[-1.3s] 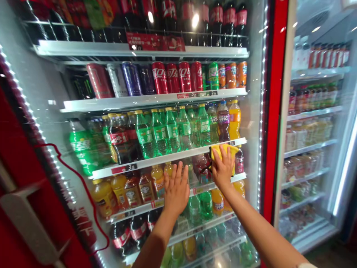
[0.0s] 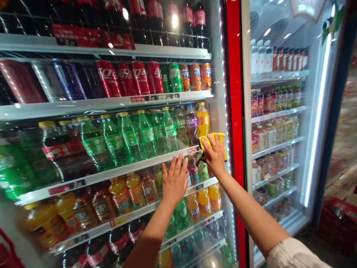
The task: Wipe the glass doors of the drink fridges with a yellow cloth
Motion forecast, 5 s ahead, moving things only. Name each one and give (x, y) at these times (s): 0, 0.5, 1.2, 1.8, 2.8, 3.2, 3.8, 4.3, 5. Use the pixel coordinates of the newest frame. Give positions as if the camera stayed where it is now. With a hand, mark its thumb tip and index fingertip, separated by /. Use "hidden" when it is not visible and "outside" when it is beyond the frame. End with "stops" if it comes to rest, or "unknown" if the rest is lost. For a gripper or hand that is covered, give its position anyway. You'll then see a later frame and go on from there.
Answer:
yellow cleaning cloth: (214, 146) (223, 144) (229, 137) (219, 119) (202, 126) (200, 129) (172, 137) (163, 141) (139, 159)
left hand: (185, 176)/(188, 159) (193, 172)/(196, 156) (196, 162)/(201, 148) (186, 154)/(190, 139) (163, 158)/(162, 141) (149, 163)/(147, 147) (131, 171)/(120, 154) (117, 177)/(103, 161) (88, 190)/(64, 174)
right hand: (207, 152)/(201, 140) (218, 150)/(214, 141) (224, 144)/(219, 131) (212, 126)/(210, 111) (192, 133)/(188, 119) (191, 135)/(185, 123) (160, 149)/(152, 136) (155, 149)/(140, 138) (130, 173)/(112, 172)

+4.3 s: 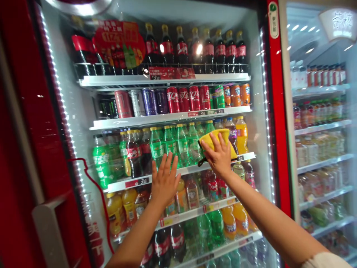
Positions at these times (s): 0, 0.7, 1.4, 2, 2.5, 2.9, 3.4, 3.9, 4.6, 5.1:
yellow cleaning cloth: (218, 144) (198, 159) (174, 151) (147, 166) (117, 174) (102, 166) (100, 172) (94, 143) (95, 135) (102, 148)
left hand: (179, 173)/(177, 157) (159, 181)/(153, 164) (132, 192)/(133, 174) (109, 204)/(115, 184) (77, 211)/(77, 192) (77, 214)/(69, 196) (82, 214)/(62, 199) (81, 207)/(65, 189) (79, 178)/(54, 162) (81, 179)/(52, 164)
right hand: (207, 152)/(202, 141) (189, 170)/(177, 168) (165, 158)/(153, 148) (135, 178)/(124, 171) (96, 188)/(86, 186) (83, 182)/(71, 180) (82, 193)/(68, 196) (78, 155)/(58, 154) (79, 144)/(58, 141) (83, 164)/(67, 160)

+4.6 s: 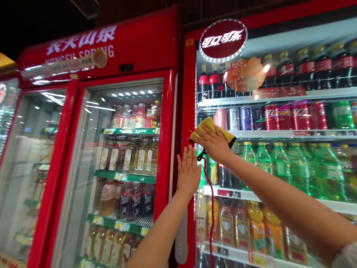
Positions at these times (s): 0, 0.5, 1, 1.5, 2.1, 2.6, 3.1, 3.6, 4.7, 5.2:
yellow cleaning cloth: (212, 134) (215, 145) (225, 144) (239, 135) (262, 135) (269, 144) (291, 147) (314, 143) (346, 139) outside
left hand: (198, 164)/(194, 147) (200, 165)/(197, 149) (203, 166)/(201, 149) (206, 164)/(207, 147) (221, 152)/(222, 134) (227, 162)/(229, 143) (243, 165)/(248, 147) (266, 160)/(273, 142) (288, 162)/(300, 142) (307, 164)/(318, 145)
right hand: (201, 139)/(190, 135) (201, 154)/(192, 149) (214, 153)/(204, 147) (223, 148)/(216, 136) (244, 145)/(239, 130) (253, 153)/(245, 138) (272, 156)/(265, 139) (293, 152)/(286, 134) (320, 148)/(315, 128) (332, 157)/(332, 136)

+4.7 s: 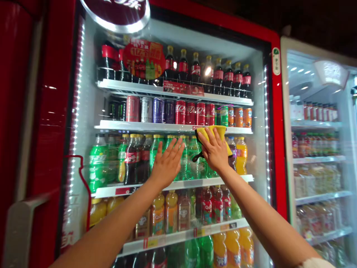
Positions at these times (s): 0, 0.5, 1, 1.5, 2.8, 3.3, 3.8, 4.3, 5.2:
yellow cleaning cloth: (214, 141) (220, 149) (237, 156) (252, 150) (253, 143) (268, 139) (272, 123) (268, 118) (263, 128)
left hand: (179, 161)/(185, 144) (192, 161)/(198, 145) (199, 163)/(206, 146) (210, 160)/(219, 144) (232, 157)/(239, 141) (247, 153)/(250, 139) (248, 146)/(251, 133) (240, 142)/(245, 128) (227, 146)/(232, 130)
right hand: (203, 147)/(198, 131) (209, 154)/(205, 139) (225, 160)/(223, 145) (238, 153)/(240, 137) (243, 150)/(237, 138) (257, 148)/(253, 136) (259, 126)/(260, 113) (254, 122)/(255, 109) (251, 135)/(246, 124)

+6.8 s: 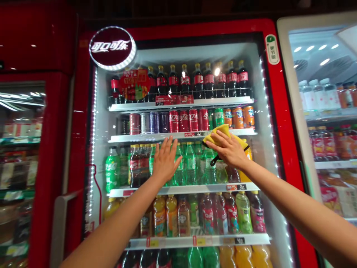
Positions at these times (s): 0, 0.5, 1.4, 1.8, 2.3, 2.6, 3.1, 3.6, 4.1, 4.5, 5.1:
yellow cleaning cloth: (224, 140) (212, 136) (180, 137) (173, 136) (174, 139) (174, 145) (155, 147) (143, 150) (128, 151) (118, 152) (108, 138)
left hand: (180, 156)/(178, 138) (169, 160)/(164, 142) (149, 160)/(146, 144) (150, 162)/(146, 145) (149, 163)/(147, 147) (137, 167)/(136, 150) (116, 168)/(115, 151) (105, 171)/(104, 154) (99, 175)/(99, 159) (89, 180)/(87, 163) (87, 173)/(86, 157)
right hand: (216, 150)/(204, 141) (203, 147)/(191, 140) (172, 145)/(161, 134) (163, 141)/(154, 130) (166, 145)/(156, 134) (171, 155)/(153, 151) (148, 157)/(134, 151) (136, 161)/(123, 153) (121, 160)/(106, 153) (109, 162)/(97, 155) (99, 147)/(90, 140)

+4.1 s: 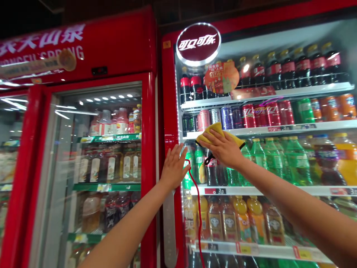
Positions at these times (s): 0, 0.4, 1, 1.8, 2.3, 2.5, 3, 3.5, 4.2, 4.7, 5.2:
yellow cleaning cloth: (219, 138) (207, 141) (195, 127) (200, 130) (211, 128) (215, 115) (234, 116) (248, 115) (266, 132) (283, 125) (316, 124)
left hand: (188, 164)/(188, 148) (182, 168)/(181, 150) (179, 161)/(176, 145) (179, 147)/(177, 132) (187, 144)/(186, 129) (193, 141)/(193, 127) (203, 140)/(204, 126) (207, 146)/(207, 132) (225, 145)/(226, 129) (244, 139)/(247, 124) (268, 133)/(272, 116)
right hand: (208, 149)/(196, 141) (197, 150)/(186, 143) (186, 136)/(176, 130) (189, 136)/(181, 126) (200, 135)/(193, 123) (205, 122)/(198, 111) (223, 121)/(216, 109) (235, 119)/(230, 106) (252, 135)/(244, 121) (272, 128)/(257, 122) (294, 132)/(292, 116)

